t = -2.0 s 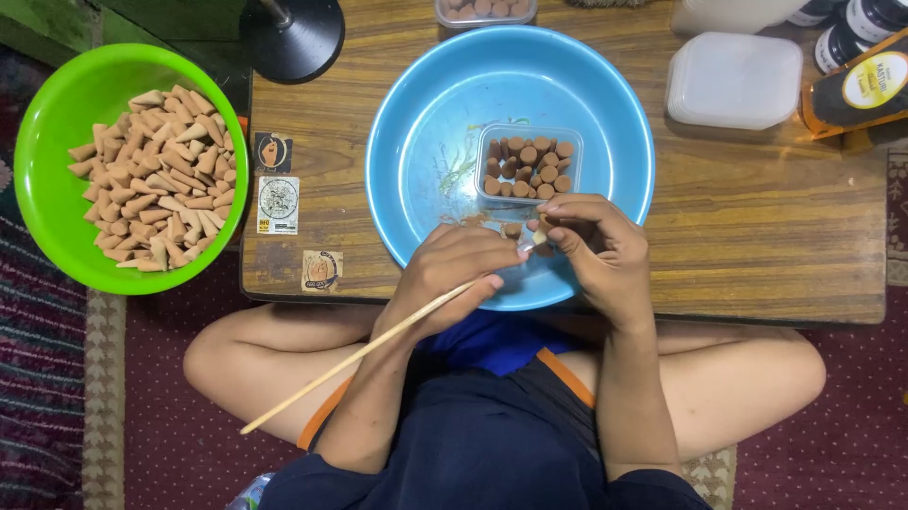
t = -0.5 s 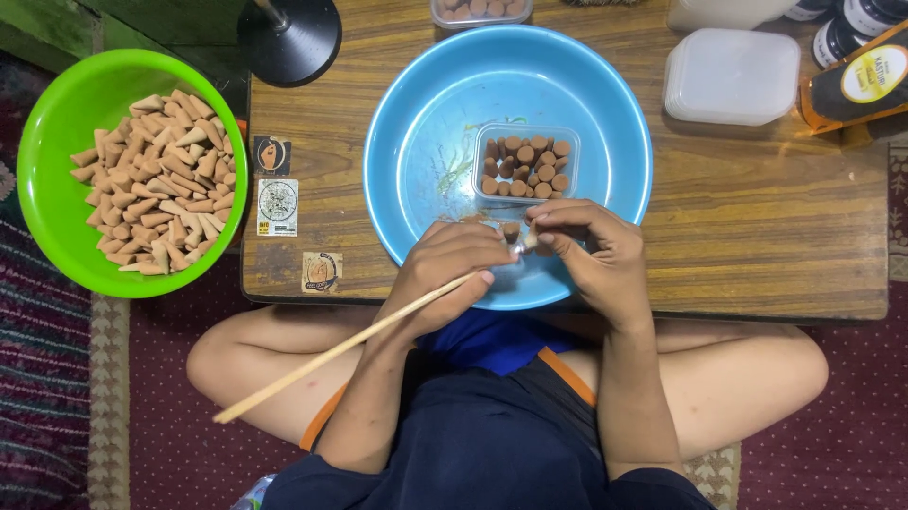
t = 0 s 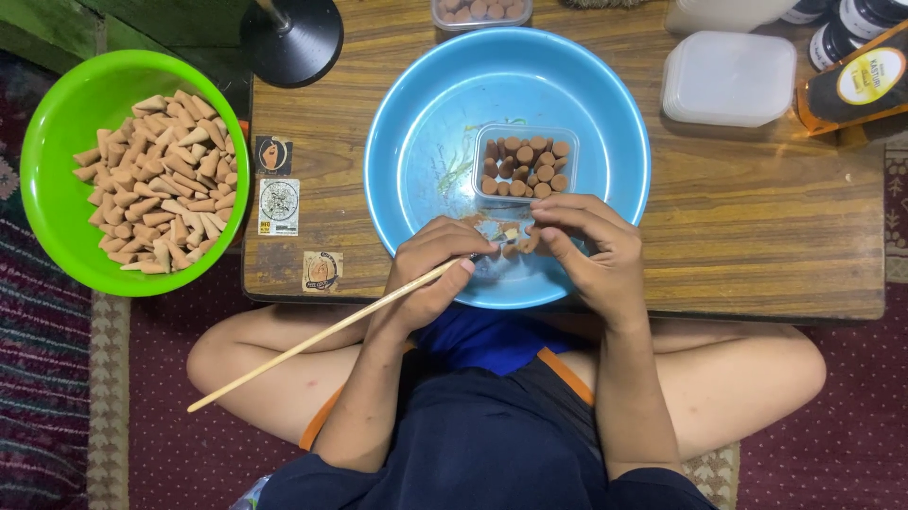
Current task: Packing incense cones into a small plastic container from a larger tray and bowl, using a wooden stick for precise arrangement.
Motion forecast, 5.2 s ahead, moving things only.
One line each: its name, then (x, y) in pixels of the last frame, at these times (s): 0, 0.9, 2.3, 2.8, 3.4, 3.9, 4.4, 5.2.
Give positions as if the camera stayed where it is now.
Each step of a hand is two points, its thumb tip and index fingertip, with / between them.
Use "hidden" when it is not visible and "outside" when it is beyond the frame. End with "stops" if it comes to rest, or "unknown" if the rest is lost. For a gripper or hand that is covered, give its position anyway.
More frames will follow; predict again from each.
long wooden paintbrush: (355, 319) (367, 322) (381, 323) (388, 316) (363, 319) (391, 318) (399, 328) (402, 318)
left hand: (472, 256)/(494, 252) (482, 268)/(507, 259) (489, 283)/(506, 251) (488, 273)/(511, 251) (481, 270)/(501, 260) (484, 277)/(510, 252) (497, 274)/(522, 255) (497, 276)/(520, 244)
right hand: (538, 224)/(536, 213) (542, 229)/(541, 212) (538, 239)/(538, 220) (538, 235)/(534, 222) (538, 235)/(536, 224) (533, 239)/(545, 207) (543, 229)/(553, 206) (539, 230)/(545, 209)

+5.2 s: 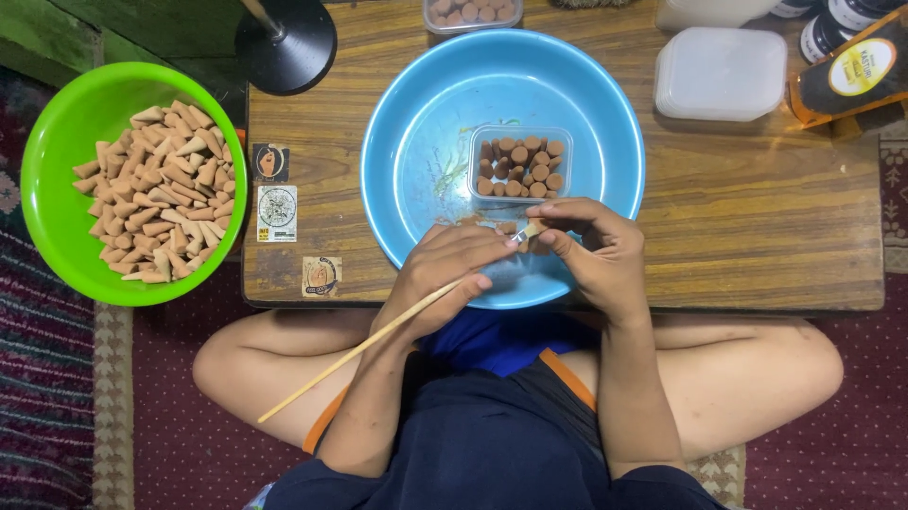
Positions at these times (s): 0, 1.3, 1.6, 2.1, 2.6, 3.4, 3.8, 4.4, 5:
long wooden paintbrush: (399, 322) (388, 329) (382, 317) (374, 325) (393, 335) (386, 331) (371, 318) (382, 317) (358, 304)
left hand: (492, 278)/(515, 246) (491, 279)/(513, 255) (481, 275)/(506, 251) (470, 273)/(493, 245) (486, 276)/(508, 257) (467, 272)/(488, 238) (489, 276)/(502, 269) (488, 272)/(503, 259) (469, 273)/(485, 261)
right hand: (534, 231)/(540, 211) (530, 229)/(534, 206) (536, 225)/(534, 212) (557, 215)/(553, 211) (525, 237)/(530, 212) (530, 231)/(531, 214) (537, 228)/(539, 213) (534, 228)/(536, 218) (531, 238)/(552, 200)

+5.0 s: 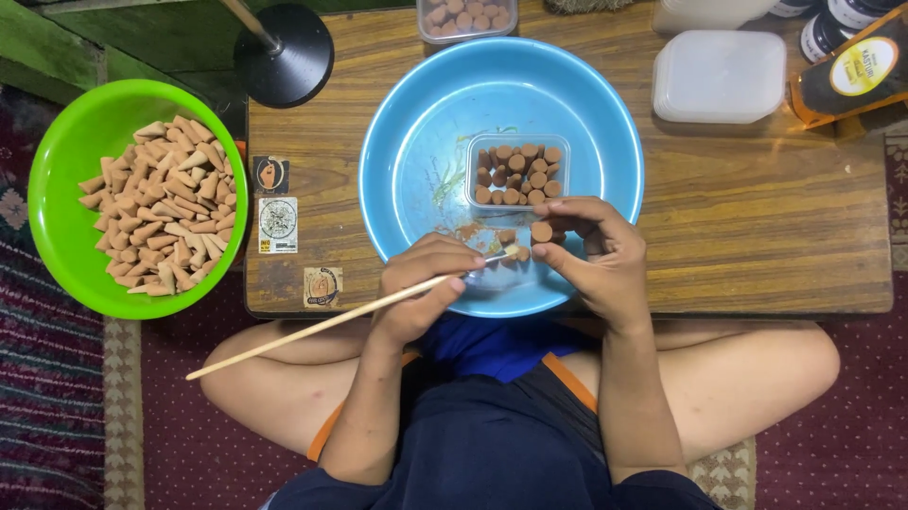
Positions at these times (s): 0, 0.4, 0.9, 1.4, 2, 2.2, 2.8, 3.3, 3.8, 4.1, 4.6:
long wooden paintbrush: (356, 313) (363, 313) (360, 305) (362, 309) (362, 306) (362, 309) (367, 311) (386, 329) (357, 339) (389, 296) (428, 288)
brown incense cone: (541, 232) (525, 246) (524, 240) (519, 245) (522, 243) (518, 246) (524, 239) (536, 232) (554, 223) (561, 211) (552, 218)
left hand: (466, 280)/(483, 267) (463, 278)/(485, 261) (456, 276)/(480, 256) (467, 272)/(486, 260) (475, 279)/(496, 266) (466, 263)/(484, 246) (469, 270)/(488, 252) (493, 299)/(505, 264) (422, 247)/(417, 234) (421, 220)/(431, 212) (430, 222)/(442, 224)
right hand: (528, 243)/(548, 205) (527, 251)/(527, 225) (520, 247)/(523, 212) (524, 248)/(523, 224) (525, 245)/(521, 220) (521, 248)/(517, 219) (526, 239)/(522, 227) (535, 230)/(536, 220) (542, 222)/(544, 208) (544, 219)/(566, 188) (543, 222)/(550, 202)

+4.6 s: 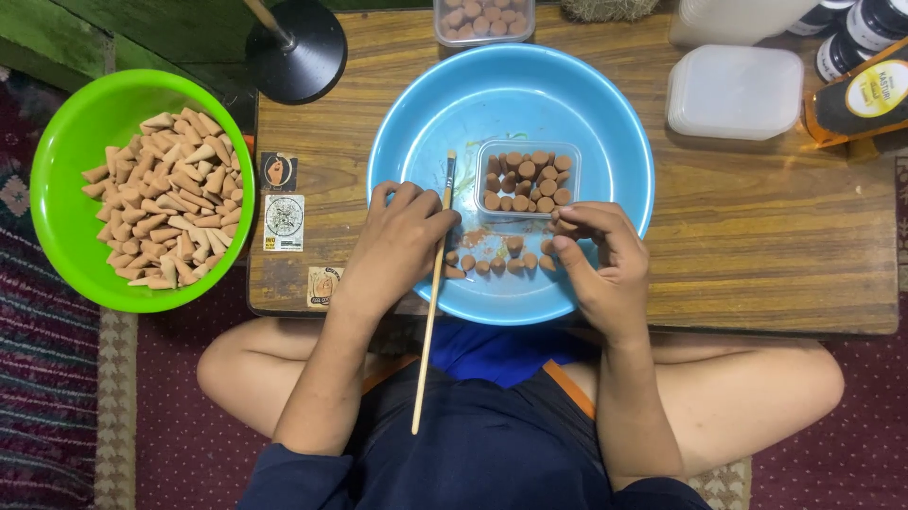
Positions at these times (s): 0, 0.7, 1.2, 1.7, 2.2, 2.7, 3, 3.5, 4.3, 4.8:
brown incense cone: (565, 227) (540, 233) (522, 240) (502, 187) (508, 195) hidden hidden hidden hidden hidden
left hand: (439, 224)/(451, 226) (437, 217)/(445, 205) (521, 248)/(519, 232) (496, 187)/(494, 172) (500, 194)/(503, 182) (531, 201)/(528, 190) (530, 202)/(538, 195) (524, 202)/(529, 193) (522, 189)/(520, 191) (535, 172)/(536, 175)
right hand: (556, 230)/(563, 210) (533, 243)/(548, 219) (534, 246)/(535, 246) (561, 190)/(572, 145) (529, 229)/(556, 154) (528, 230)/(552, 160) (528, 229)/(551, 167) (527, 227)/(550, 169) stops

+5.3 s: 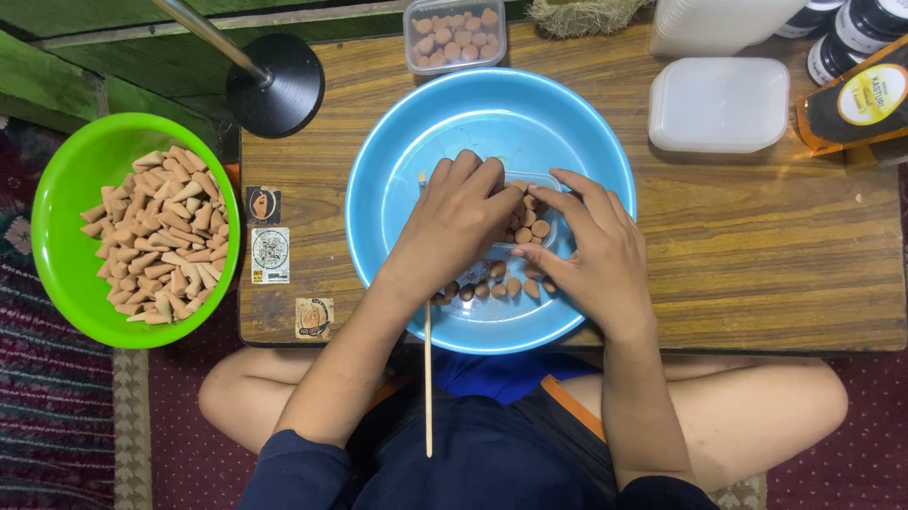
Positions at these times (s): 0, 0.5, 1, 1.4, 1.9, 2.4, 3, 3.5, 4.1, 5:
left hand: (508, 199)/(506, 206) (490, 198)/(484, 203) (489, 224)/(487, 224) (495, 212)/(479, 223) (510, 213)/(506, 208) (467, 214)/(468, 199) (471, 222)/(474, 214) (460, 202)/(463, 193) (474, 193)/(473, 187) (469, 196)/(477, 195)
right hand: (510, 246)/(532, 190) (514, 244)/(530, 199) (517, 241)/(520, 212) (519, 239)/(522, 210) (513, 249)/(527, 194) (513, 254)/(525, 198) stops

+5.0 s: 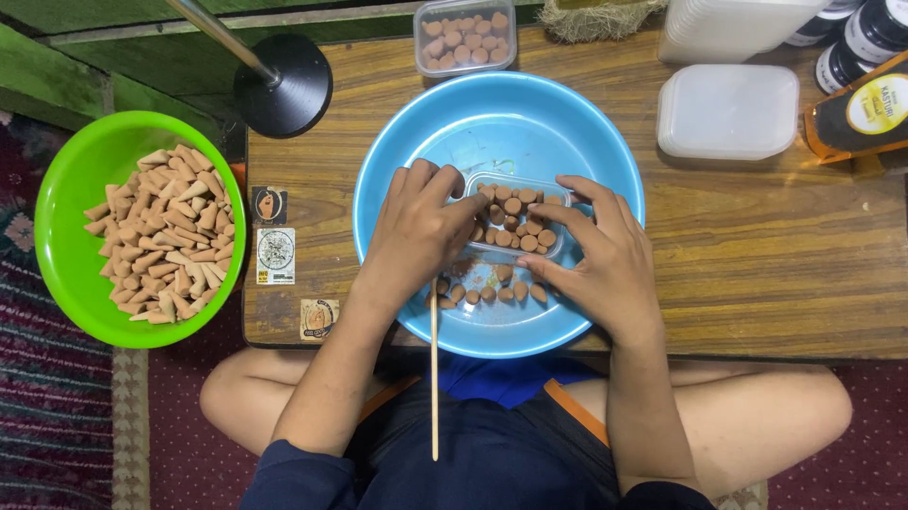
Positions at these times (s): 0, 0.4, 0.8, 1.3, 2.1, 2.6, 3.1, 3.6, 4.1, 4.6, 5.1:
long wooden paintbrush: (434, 319) (434, 319) (434, 319) (434, 319) (432, 320) (422, 315) (282, 324) (335, 350) (350, 369) (335, 382) (340, 371)
brown incense cone: hidden hidden hidden hidden (554, 293) (554, 293) (536, 290) (518, 286) (511, 272) stops
left hand: (475, 201)/(483, 200) (477, 197)/(483, 197) (471, 196)/(480, 192) (463, 217)/(465, 204) (432, 265)/(440, 251) (420, 275)/(434, 268) (347, 266)/(368, 253) (407, 300)/(445, 278) (444, 311)/(470, 283) (464, 302)/(470, 298) (472, 297)/(477, 299)
right hand: (518, 257)/(533, 210) (518, 256)/(535, 210) (518, 255)/(535, 210) (519, 255)/(537, 200) (526, 249)/(539, 196) (523, 245)/(541, 189) (506, 283)/(501, 271) (511, 276)/(505, 274) (527, 275)/(527, 271) (522, 273)/(508, 267) (534, 267)/(514, 270)

